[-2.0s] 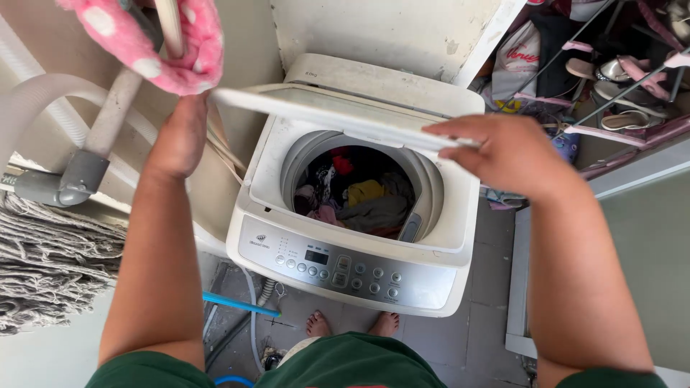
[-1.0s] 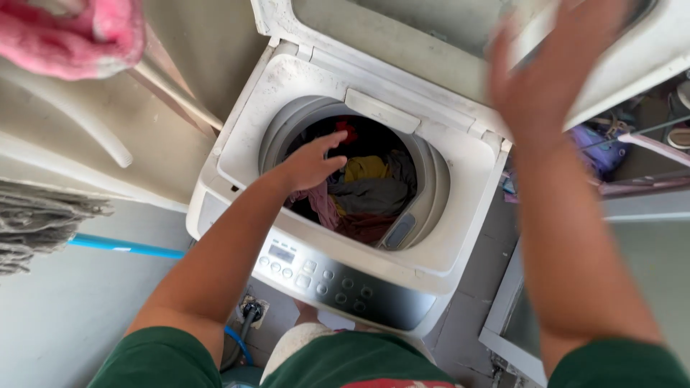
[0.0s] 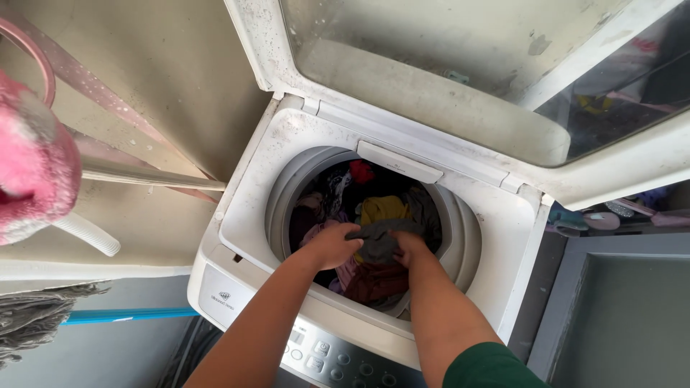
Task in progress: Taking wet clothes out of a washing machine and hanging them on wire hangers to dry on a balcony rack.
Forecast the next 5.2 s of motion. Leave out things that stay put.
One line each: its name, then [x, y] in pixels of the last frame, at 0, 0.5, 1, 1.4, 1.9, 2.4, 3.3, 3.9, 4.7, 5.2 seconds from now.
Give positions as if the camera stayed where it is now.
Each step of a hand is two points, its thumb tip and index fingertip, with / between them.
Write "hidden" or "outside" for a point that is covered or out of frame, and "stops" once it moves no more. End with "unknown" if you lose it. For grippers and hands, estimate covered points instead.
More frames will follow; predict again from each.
gray T-shirt: [381, 237] [266, 278] hidden hidden hidden outside hidden hidden hidden hidden
left hand: [361, 241]/[358, 226] [303, 206]/[304, 196] unknown
right hand: [387, 228]/[392, 230] [323, 199]/[306, 178] [276, 235]/[271, 225] outside outside outside outside unknown

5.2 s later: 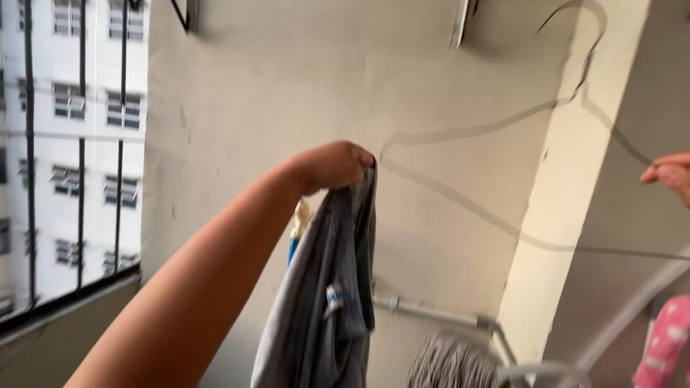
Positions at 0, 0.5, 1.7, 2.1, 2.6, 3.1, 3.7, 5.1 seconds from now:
gray T-shirt: [323, 296] [332, 360] outside outside outside [418, 272] [456, 126] outside
thin wire hanger: [580, 97] hidden [364, 260] [453, 243] [457, 219] [438, 142] outside hidden
left hand: [356, 176]/[380, 170] [352, 238]/[381, 227] [383, 276]/[379, 296] [314, 309]/[316, 292] [355, 224]/[361, 234] [363, 160]/[360, 164] [373, 88]/[371, 87] outside

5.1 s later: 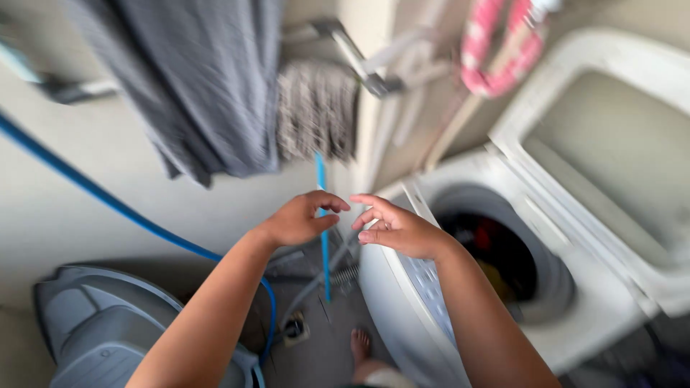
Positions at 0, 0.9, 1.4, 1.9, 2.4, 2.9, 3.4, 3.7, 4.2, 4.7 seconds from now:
green T-shirt: hidden hidden [543, 274] [543, 274] [543, 274] [499, 263] [606, 251] [599, 232] [460, 233] [299, 251]
yellow garment: [494, 280] [516, 282] [513, 266] [508, 270] [506, 227] [477, 222] [515, 244] [466, 294] stops
beige garment: hidden hidden [541, 270] [541, 270] [502, 255] [493, 234] [527, 232] [527, 246] [529, 280] hidden
left hand: [335, 220]/[345, 209] [486, 276]/[486, 272] [483, 270]/[479, 265] [484, 276]/[484, 263] [498, 240]/[496, 238] [475, 234]/[463, 231] [488, 252]/[483, 223] [542, 283]/[532, 245] [394, 179]/[407, 181] [206, 227]/[226, 214]
right hand: [367, 229]/[358, 191] [506, 303]/[502, 295] [490, 310]/[488, 289] [493, 299]/[493, 303] [529, 233]/[515, 226] [527, 254]/[531, 240] [681, 214]/[661, 214] outside/[678, 191] [575, 220]/[575, 204] [397, 209]/[393, 199]

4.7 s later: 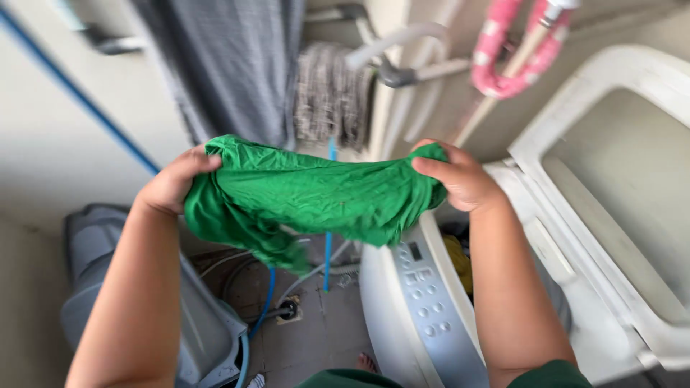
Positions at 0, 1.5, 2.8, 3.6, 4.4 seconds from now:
green T-shirt: [313, 199] [155, 279] [83, 311] [59, 387] outside
left hand: [224, 160]/[244, 152] [55, 281]/[65, 274] outside outside outside
right hand: [420, 165]/[415, 157] [29, 218]/outside [15, 201]/[25, 193] outside [36, 314]/[2, 333]

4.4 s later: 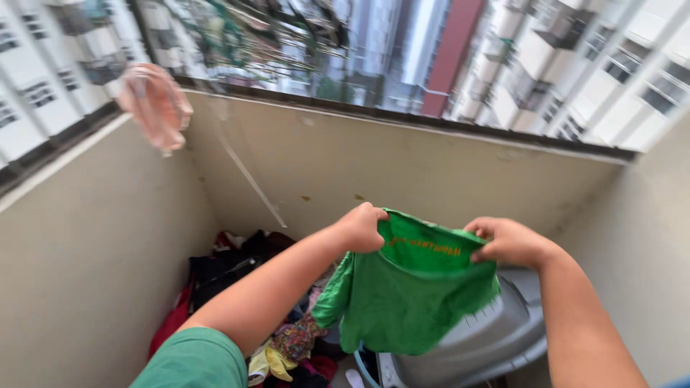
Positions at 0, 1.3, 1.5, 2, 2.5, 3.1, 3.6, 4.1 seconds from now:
green T-shirt: [415, 286] [256, 294] [289, 261] [388, 238] [477, 311] [488, 340] [562, 373] outside
thin wire hanger: hidden [344, 141] [419, 162] [464, 202] [497, 201] [623, 268] outside outside
left hand: [370, 241]/[387, 226] [265, 221]/[281, 191] [281, 197]/[295, 163] [441, 202]/[483, 181] [514, 204]/[492, 209] [537, 259]/[560, 241] [496, 223]/[512, 190] outside
right hand: [473, 255]/[462, 239] [411, 208]/[400, 199] [486, 224]/[470, 220] [512, 284]/[494, 265] [593, 344]/[601, 341] [662, 313]/[685, 323] outside outside

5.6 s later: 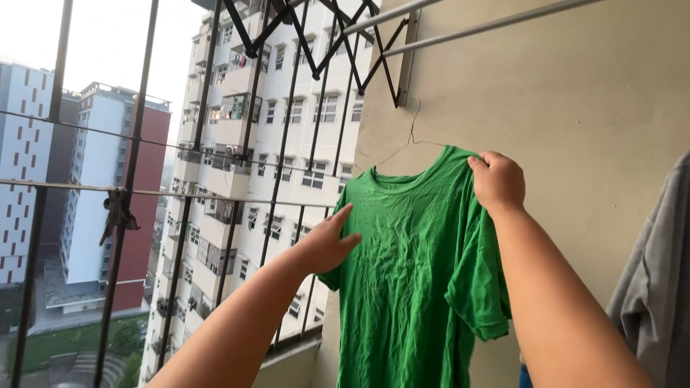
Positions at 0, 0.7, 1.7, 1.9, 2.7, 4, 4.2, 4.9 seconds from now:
green T-shirt: [410, 275] [377, 250] [336, 290] [336, 290] hidden hidden hidden hidden
thin wire hanger: [411, 141] [387, 122] hidden hidden hidden hidden hidden hidden
left hand: [359, 236]/[347, 201] [358, 210]/[345, 186] outside outside unknown
right hand: [471, 157]/[476, 159] [434, 136]/[441, 135] outside outside unknown

